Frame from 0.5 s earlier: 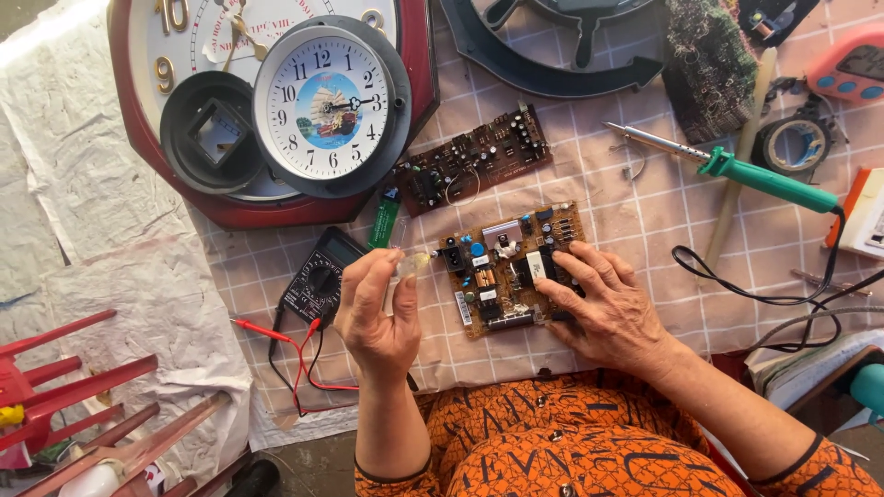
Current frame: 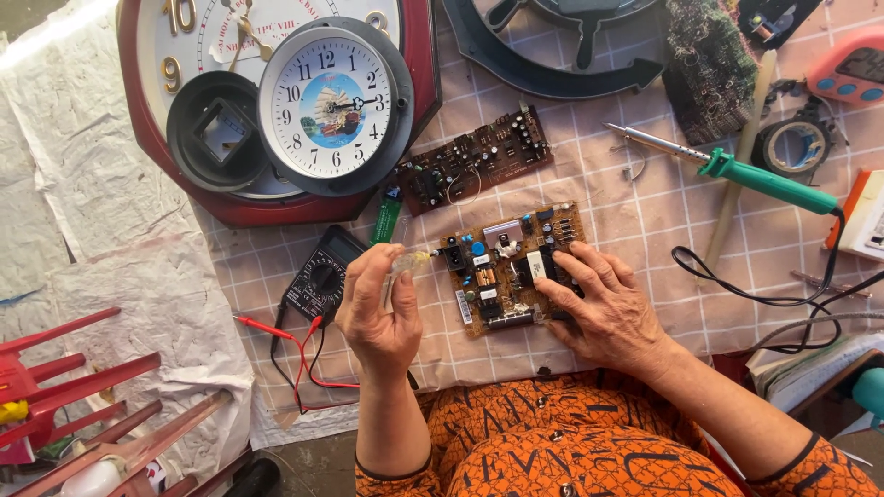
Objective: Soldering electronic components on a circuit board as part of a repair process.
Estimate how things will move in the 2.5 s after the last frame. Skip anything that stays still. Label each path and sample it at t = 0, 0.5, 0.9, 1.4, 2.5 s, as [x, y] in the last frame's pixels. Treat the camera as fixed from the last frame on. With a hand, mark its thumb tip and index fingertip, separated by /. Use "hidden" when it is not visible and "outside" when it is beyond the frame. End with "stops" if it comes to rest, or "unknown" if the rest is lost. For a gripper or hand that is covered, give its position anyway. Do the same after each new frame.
left hand: [403, 268]/[396, 250] [421, 271]/[419, 257] [415, 271]/[413, 257] [427, 276]/[422, 263] [421, 273]/[411, 257]

